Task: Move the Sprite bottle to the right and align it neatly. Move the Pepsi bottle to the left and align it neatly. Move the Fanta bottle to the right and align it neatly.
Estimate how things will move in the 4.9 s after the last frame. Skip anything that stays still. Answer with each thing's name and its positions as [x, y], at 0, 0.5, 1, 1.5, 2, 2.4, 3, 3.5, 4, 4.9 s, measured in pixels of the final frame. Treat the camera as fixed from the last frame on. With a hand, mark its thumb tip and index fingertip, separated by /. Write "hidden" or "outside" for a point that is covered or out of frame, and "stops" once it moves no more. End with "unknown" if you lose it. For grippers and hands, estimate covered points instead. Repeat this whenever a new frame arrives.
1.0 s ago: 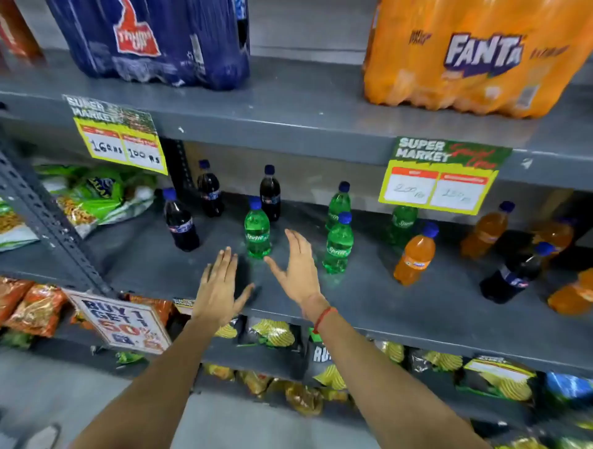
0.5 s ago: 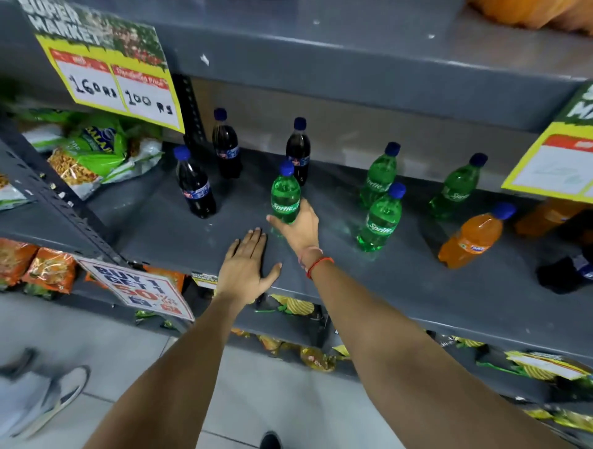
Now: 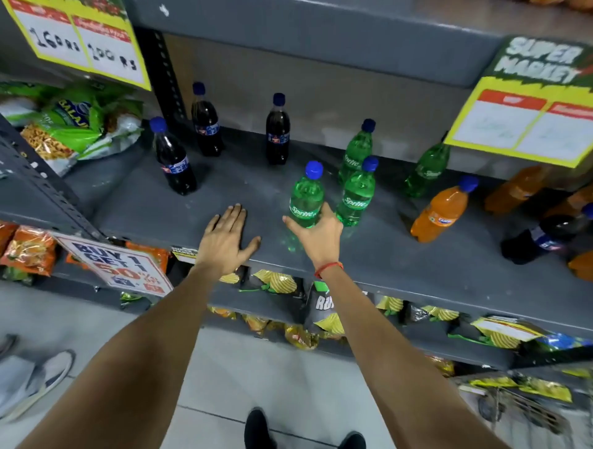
green Sprite bottle: [307, 198] [406, 222] stops
dark Pepsi bottle: [544, 238] [544, 238] [544, 238] [546, 243] [385, 242] [279, 178] [271, 174] [266, 175] stops
left hand: [258, 236]/[240, 210] [369, 273]/[350, 254] [382, 290]/[356, 246] [387, 289]/[361, 244] [326, 274]/[306, 239] [259, 235]/[245, 211] [255, 234]/[244, 209] [254, 234]/[242, 210] [331, 259]/[320, 238] [383, 269]/[359, 238]
right hand: [284, 216]/[306, 211] [379, 237]/[400, 231] [514, 261]/[560, 269] [519, 251]/[539, 251] [359, 257]/[380, 247] [263, 196]/[286, 190] [261, 206]/[278, 188] [255, 205]/[275, 188] [386, 257]/[395, 253] [420, 230]/[438, 231]

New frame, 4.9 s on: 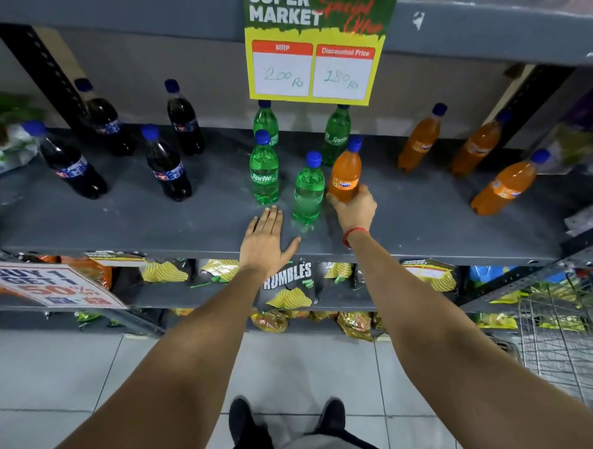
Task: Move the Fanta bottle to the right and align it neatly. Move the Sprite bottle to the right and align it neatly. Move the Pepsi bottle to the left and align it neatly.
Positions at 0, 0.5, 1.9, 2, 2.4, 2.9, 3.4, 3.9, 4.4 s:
green Sprite bottle: [309, 191] [309, 191] [309, 191] [309, 191] [310, 189] [341, 177] [346, 178] [342, 175] [342, 173]
orange Fanta bottle: [346, 173] [419, 181] [440, 182] stops
right hand: [328, 194]/[346, 193] [398, 201]/[412, 201] [391, 216]/[417, 213] [352, 221]/[376, 212] [292, 210]/[325, 195] [326, 200]/[345, 195] [327, 203]/[352, 190] [327, 199]/[344, 190] [327, 205]/[347, 201]

